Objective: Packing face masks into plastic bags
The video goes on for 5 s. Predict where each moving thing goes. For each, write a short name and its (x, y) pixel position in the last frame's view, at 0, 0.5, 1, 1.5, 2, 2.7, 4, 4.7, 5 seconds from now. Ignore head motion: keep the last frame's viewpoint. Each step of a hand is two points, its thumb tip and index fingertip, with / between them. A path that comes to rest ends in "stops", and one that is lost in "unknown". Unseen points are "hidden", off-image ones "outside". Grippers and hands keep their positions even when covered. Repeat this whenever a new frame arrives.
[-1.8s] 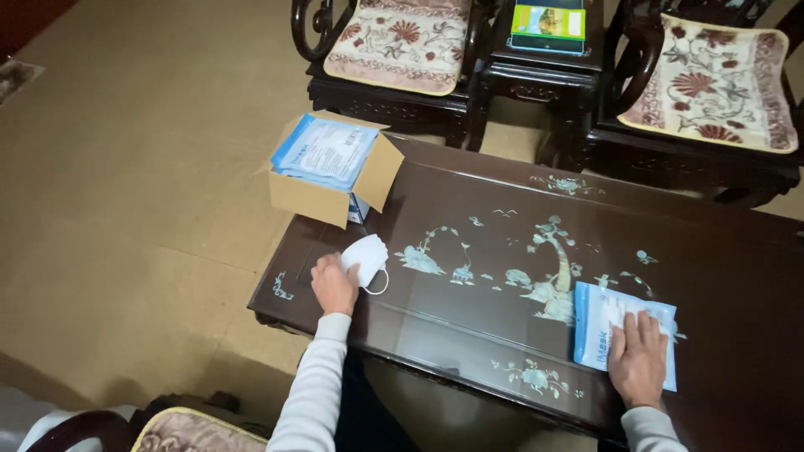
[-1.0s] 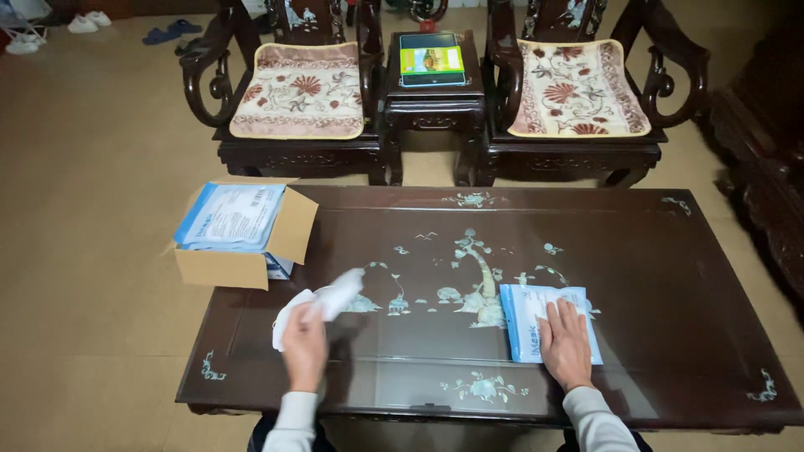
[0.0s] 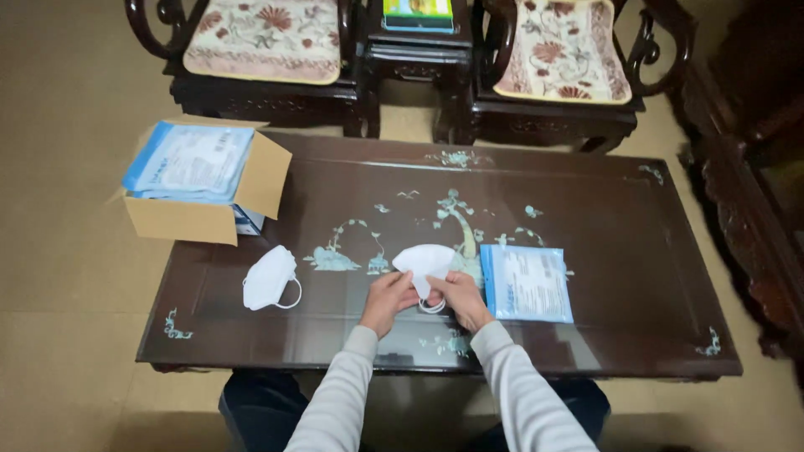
white folded face mask: (425, 265) (417, 262) (420, 265) (418, 279) (418, 282) (436, 288) hidden hidden hidden
blue and white plastic mask bag: (526, 282) (526, 282) (526, 282) (526, 282) (523, 281) (472, 271) (444, 282) stops
left hand: (412, 271)/(412, 274) (409, 275)/(413, 278) (417, 281)/(418, 277) (410, 267)/(413, 271) (415, 278)/(410, 276) (435, 282)/(432, 282) (432, 282)/(432, 281) (430, 280)/(434, 282) (389, 277)/(387, 272)
right hand: (422, 277)/(428, 280) (427, 276)/(429, 281) (428, 281)/(428, 281) (429, 276)/(434, 271) (486, 283)/(507, 269) (461, 286)/(462, 287) (443, 286)/(449, 259) (441, 288)/(446, 260) (432, 289)/(444, 261)

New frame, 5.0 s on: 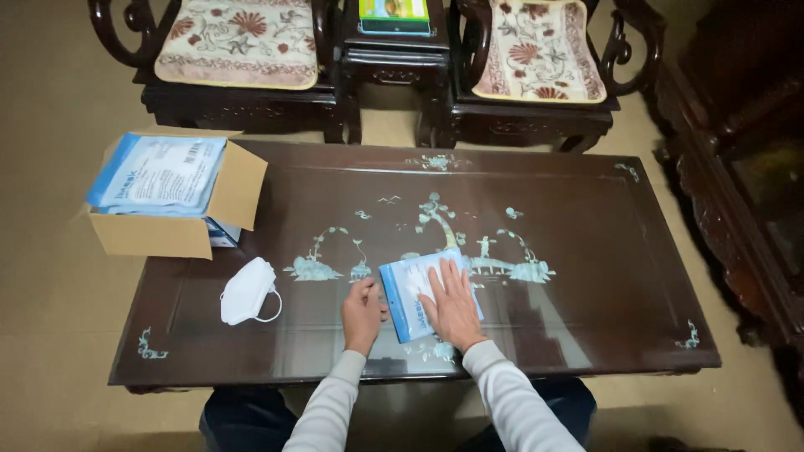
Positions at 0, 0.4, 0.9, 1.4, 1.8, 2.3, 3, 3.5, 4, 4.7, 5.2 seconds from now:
white folded face mask: (247, 290) (247, 290) (250, 286) (265, 283) (400, 280) (403, 276) (401, 273) (400, 295) (400, 290) (418, 300) (390, 294)
blue and white plastic mask bag: (428, 295) (494, 283) (494, 283) (494, 283) (494, 283) (494, 283) (494, 283) (494, 283) (492, 283) (473, 283) (427, 293)
left hand: (375, 287)/(372, 282) (385, 291)/(380, 283) (256, 305)/(226, 296) (268, 289)/(264, 287) (383, 287)/(381, 284) (388, 280)/(392, 282) (405, 293)/(404, 290) (354, 274)/(393, 274) (395, 284)/(391, 284) (416, 292)/(414, 290) (387, 285)/(392, 288)
right hand: (419, 297)/(429, 269) (488, 284)/(495, 265) (487, 283)/(495, 264) (487, 284)/(494, 265) (485, 283)/(493, 263) (416, 283)/(414, 280) (410, 289)/(409, 290) (418, 287)/(420, 279) (465, 274)/(475, 261) (456, 290)/(460, 292) (414, 301)/(417, 293)

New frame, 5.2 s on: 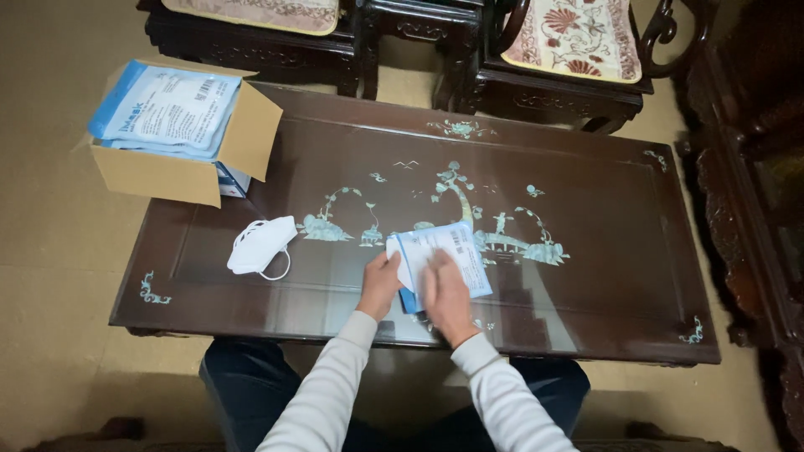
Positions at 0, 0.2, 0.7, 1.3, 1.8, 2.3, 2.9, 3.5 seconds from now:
white folded face mask: (261, 245) (261, 245) (261, 245) (261, 245) (261, 245) (261, 245) (268, 242) (363, 242)
blue and white plastic mask bag: (440, 264) (436, 265) (437, 262) (436, 263) (433, 266) (502, 261) stops
left hand: (400, 252)/(403, 255) (403, 242)/(404, 249) (443, 259)/(430, 258) (436, 256)/(427, 257) (399, 248)/(394, 249) (388, 256)/(388, 247) (261, 258)/(242, 240) (350, 254)/(345, 253)
right hand: (426, 270)/(430, 262) (446, 262)/(457, 237) (441, 269)/(452, 241) (438, 270)/(447, 242) (432, 270)/(443, 242) (497, 265)/(508, 242) stops

